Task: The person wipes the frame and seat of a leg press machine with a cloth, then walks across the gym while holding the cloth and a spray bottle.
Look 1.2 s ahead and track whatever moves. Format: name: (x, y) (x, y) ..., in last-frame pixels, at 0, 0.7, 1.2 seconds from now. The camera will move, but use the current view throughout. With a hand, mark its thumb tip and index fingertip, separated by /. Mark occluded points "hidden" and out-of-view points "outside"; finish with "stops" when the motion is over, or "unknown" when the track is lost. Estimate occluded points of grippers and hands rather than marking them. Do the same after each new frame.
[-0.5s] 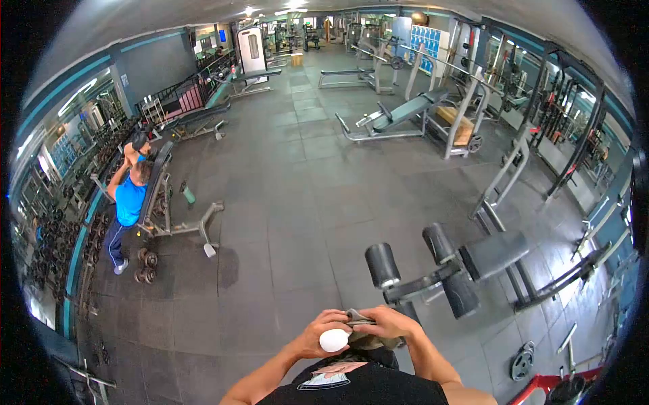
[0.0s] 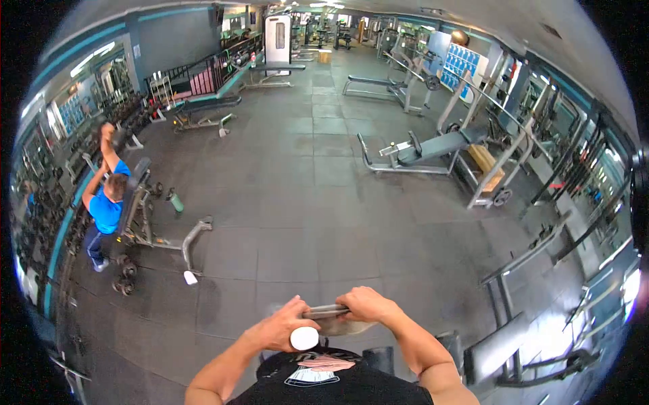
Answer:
clear spray bottle with white top: (304, 339) (278, 98) (278, 89)
gray-brown cloth: (335, 320) (299, 107) (297, 79)
left hand: (305, 346)/(317, 328) (285, 100)/(286, 94) (283, 90)/(284, 89)
right hand: (344, 316)/(343, 305) (311, 120)/(310, 123) (300, 73)/(299, 76)

